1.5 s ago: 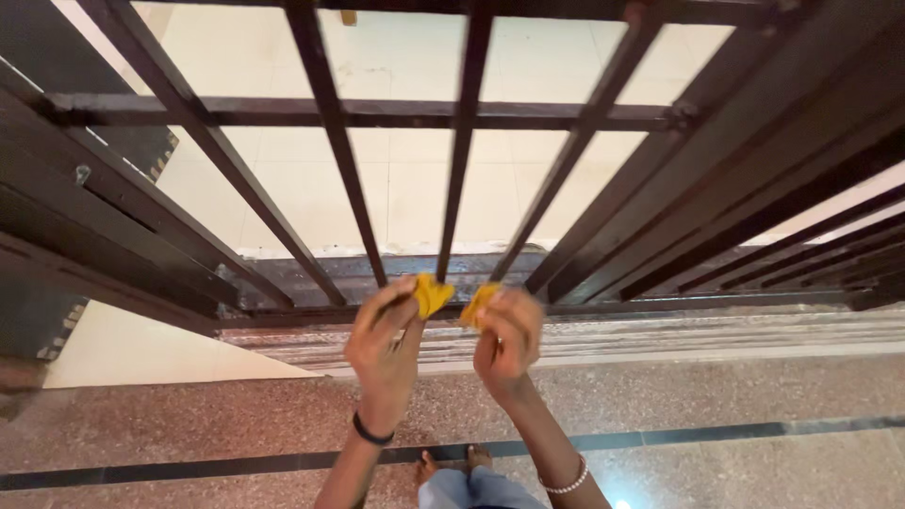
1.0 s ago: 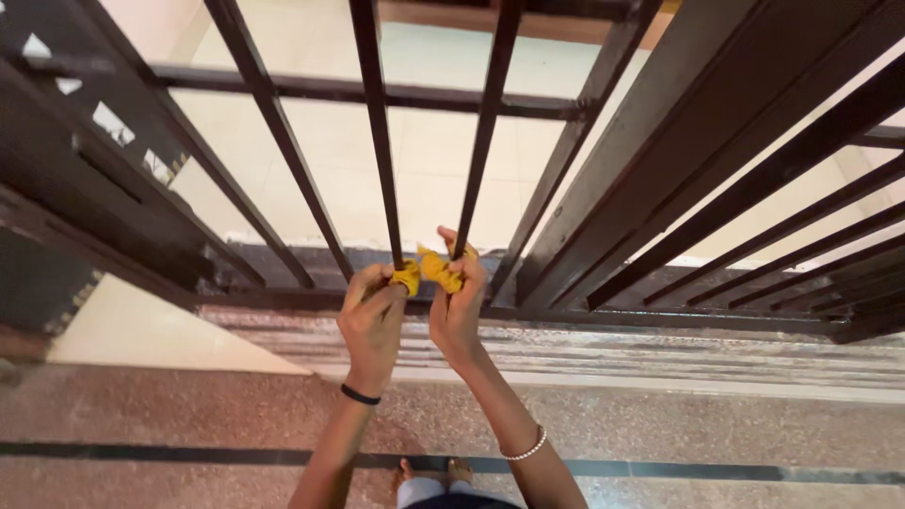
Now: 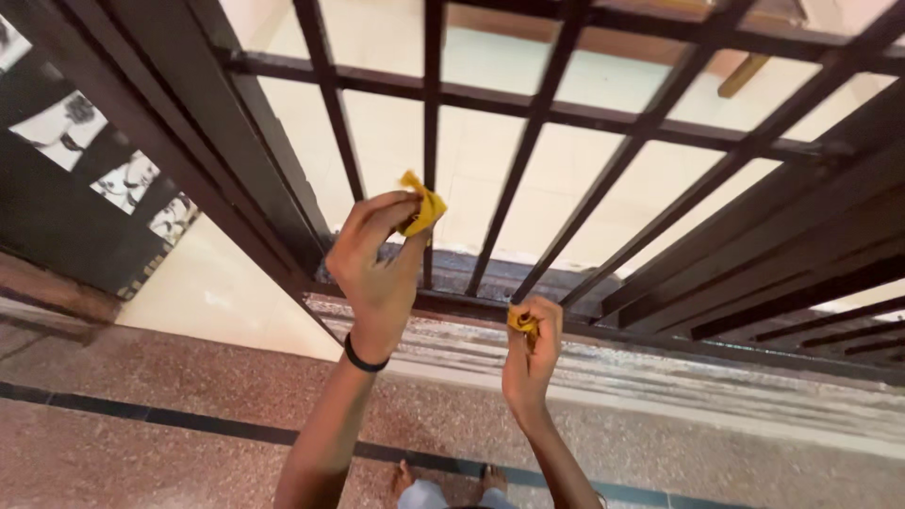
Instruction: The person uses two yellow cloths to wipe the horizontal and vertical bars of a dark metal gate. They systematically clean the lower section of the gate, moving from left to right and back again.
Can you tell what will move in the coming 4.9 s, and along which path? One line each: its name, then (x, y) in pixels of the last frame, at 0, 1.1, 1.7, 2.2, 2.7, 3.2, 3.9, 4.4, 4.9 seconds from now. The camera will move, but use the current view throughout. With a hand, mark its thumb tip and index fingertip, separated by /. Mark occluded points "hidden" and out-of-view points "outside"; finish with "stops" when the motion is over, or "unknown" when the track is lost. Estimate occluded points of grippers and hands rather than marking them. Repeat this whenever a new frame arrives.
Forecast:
yellow cloth: (421, 206) (376, 240) (319, 273) (336, 171) (343, 231) (383, 224) (364, 261) (433, 196) (413, 277)
yellow cloth: (523, 324) (430, 246) (432, 289) (372, 220) (376, 281) (430, 255) (421, 290) (501, 219) (468, 289)
left hand: (422, 230)/(411, 217) (398, 218)/(389, 218) (334, 286)/(330, 263) (332, 163)/(337, 167) (346, 226)/(350, 230) (388, 248)/(388, 212) (381, 272)/(378, 248) (451, 197)/(445, 172) (426, 283)/(419, 258)
right hand: (514, 319)/(516, 309) (426, 214)/(427, 182) (427, 287)/(458, 259) (361, 178)/(375, 137) (379, 268)/(412, 234) (416, 222)/(449, 185) (411, 290)/(445, 241) (483, 180)/(498, 149) (462, 267)/(495, 239)

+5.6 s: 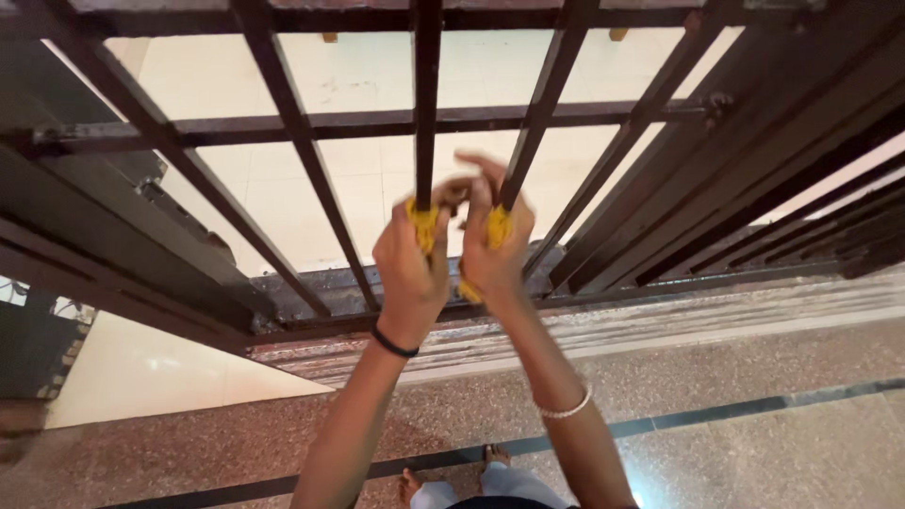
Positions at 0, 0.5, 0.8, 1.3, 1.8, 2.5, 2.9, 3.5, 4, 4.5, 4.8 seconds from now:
yellow cloth: (421, 225) (417, 332) (453, 237) (431, 287) (441, 356) (433, 315) (291, 356) (331, 336) (361, 321) (415, 346) (348, 335)
yellow cloth: (495, 230) (459, 317) (523, 229) (481, 289) (456, 336) (439, 285) (477, 322) (483, 316) (488, 312) (493, 305) (467, 316)
left hand: (451, 210)/(439, 189) (429, 322)/(417, 297) (474, 230)/(462, 196) (449, 270)/(440, 266) (448, 354)/(445, 329) (437, 312)/(421, 278) (307, 345)/(291, 358) (438, 335)/(447, 306) (385, 335)/(376, 307) (409, 340)/(417, 307) (340, 341)/(327, 318)
right hand: (477, 178)/(464, 150) (452, 288)/(474, 264) (498, 196)/(514, 155) (469, 253)/(453, 238) (440, 334)/(457, 294) (445, 312)/(444, 290) (470, 327)/(478, 315) (478, 324)/(467, 299) (513, 334)/(488, 297) (467, 323)/(461, 303) (468, 339)/(432, 304)

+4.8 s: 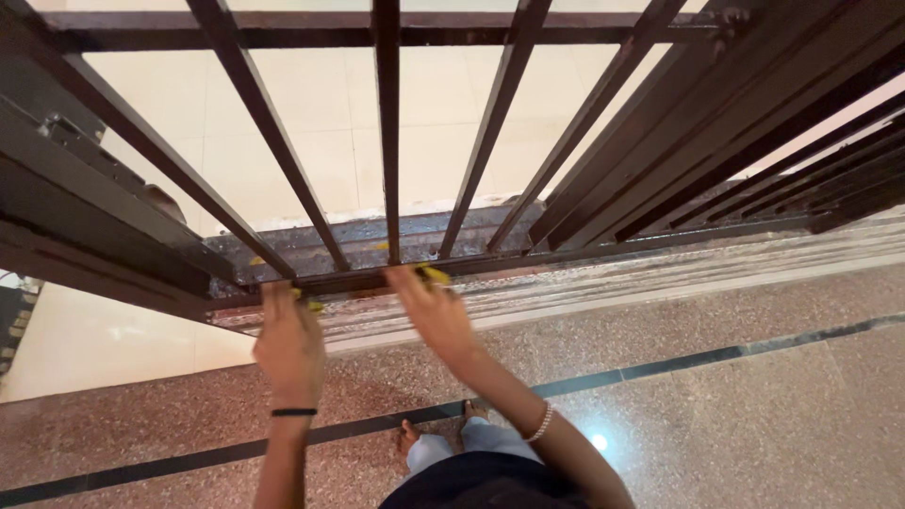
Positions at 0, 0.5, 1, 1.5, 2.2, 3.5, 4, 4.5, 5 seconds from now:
yellow cloth: (307, 301) (460, 289) (316, 278) (376, 305) (247, 319) (305, 271) (309, 274) (281, 276) (276, 278)
yellow cloth: (433, 276) (526, 257) (530, 235) (523, 272) (323, 289) (490, 252) (477, 258) (437, 239) (478, 255)
left hand: (299, 308)/(283, 285) (457, 286)/(467, 259) (350, 305)/(340, 293) (357, 303)/(353, 287) (236, 332)/(218, 305) (343, 261)/(329, 243) (336, 277)/(325, 252) (332, 272)/(301, 250) (322, 287)/(298, 233)
right hand: (434, 299)/(395, 265) (528, 264)/(531, 248) (523, 265)/(527, 240) (534, 280)/(528, 260) (330, 301)/(320, 268) (477, 263)/(490, 229) (474, 275)/(482, 238) (445, 275)/(435, 238) (483, 269)/(487, 232)

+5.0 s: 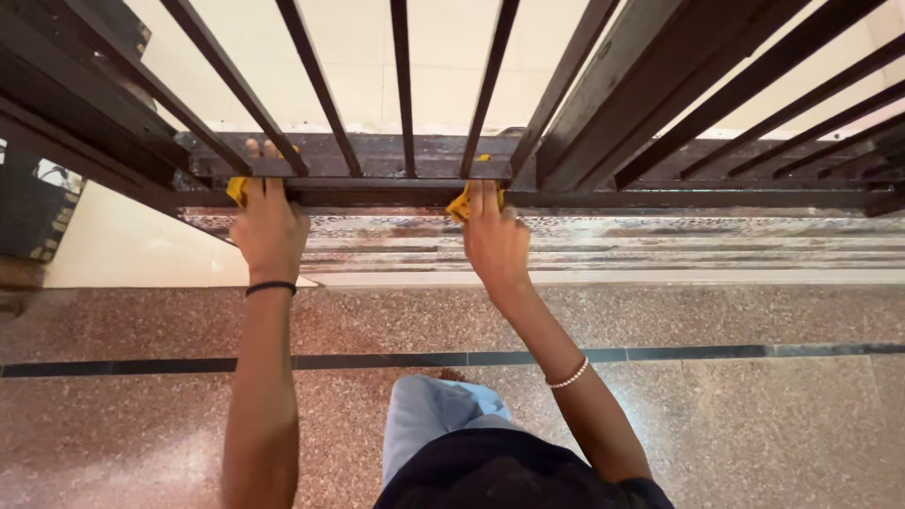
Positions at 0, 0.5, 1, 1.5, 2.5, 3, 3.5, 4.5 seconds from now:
yellow cloth: (240, 189) (260, 192) (333, 209) (231, 212) (273, 194) (259, 187) (283, 205) (348, 185)
yellow cloth: (467, 204) (464, 205) (431, 170) (471, 202) (487, 196) (477, 195) (474, 198) (418, 182)
left hand: (292, 209)/(268, 146) (302, 215)/(283, 186) (378, 219)/(365, 201) (277, 236)/(233, 186) (291, 228)/(262, 178) (276, 226)/(251, 180) (321, 220)/(300, 181) (392, 205)/(389, 175)
right hand: (470, 220)/(479, 179) (457, 227)/(474, 182) (420, 229)/(418, 176) (462, 228)/(471, 180) (458, 218)/(485, 177) (450, 224)/(477, 181) (431, 227)/(454, 190) (397, 215)/(409, 172)

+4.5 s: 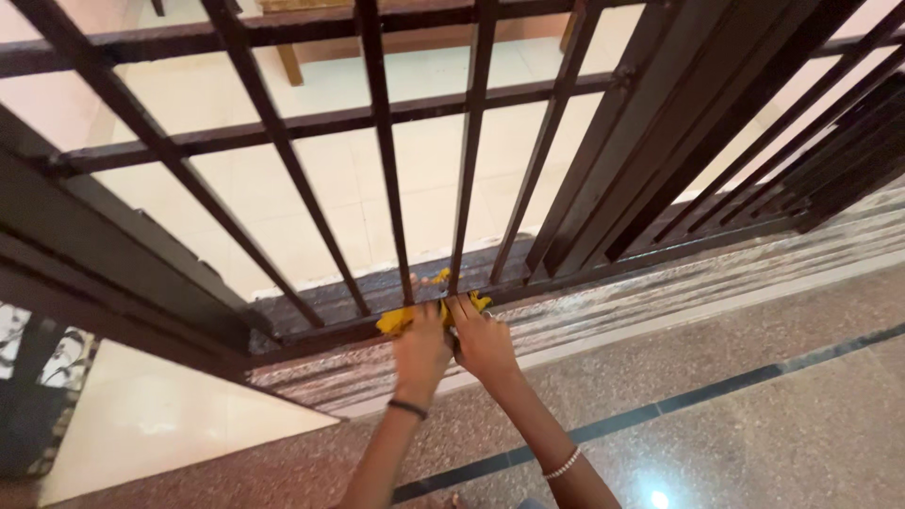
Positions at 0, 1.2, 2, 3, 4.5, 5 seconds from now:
yellow cloth: (397, 320) (445, 331) (329, 347) (386, 375) (472, 347) (513, 282)
yellow cloth: (464, 303) (517, 306) (526, 300) (486, 305) (584, 277) (668, 250)
left hand: (440, 327)/(432, 301) (476, 357)/(450, 315) (359, 349)/(337, 337) (382, 388)/(374, 372) (467, 360)/(456, 347) (529, 289)/(521, 273)
right hand: (451, 336)/(454, 296) (515, 337)/(516, 294) (519, 319)/(524, 287) (493, 326)/(486, 292) (565, 291)/(598, 254) (677, 260)/(676, 241)

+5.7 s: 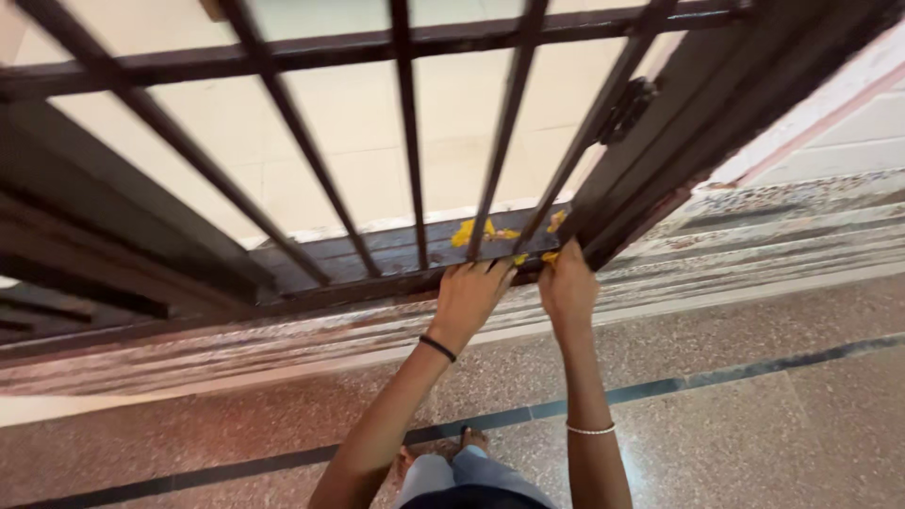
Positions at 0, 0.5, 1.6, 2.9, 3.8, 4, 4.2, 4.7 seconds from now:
yellow cloth: (474, 235) (292, 275) (182, 153) (343, 242) (277, 196) (304, 246) (321, 262) (306, 298)
yellow cloth: (554, 238) (537, 282) (298, 162) (407, 231) (358, 215) (363, 246) (360, 256) (418, 273)
left hand: (510, 276)/(506, 263) (302, 300)/(292, 286) (229, 122)/(238, 166) (360, 241)/(358, 234) (276, 183)/(284, 185) (311, 234)/(312, 235) (324, 253)/(320, 247) (313, 300)/(299, 286)
right hand: (553, 264)/(563, 228) (537, 275)/(536, 260) (236, 108)/(239, 131) (385, 214)/(393, 232) (343, 165)/(362, 204) (353, 209)/(364, 236) (358, 224)/(358, 238) (448, 252)/(431, 243)

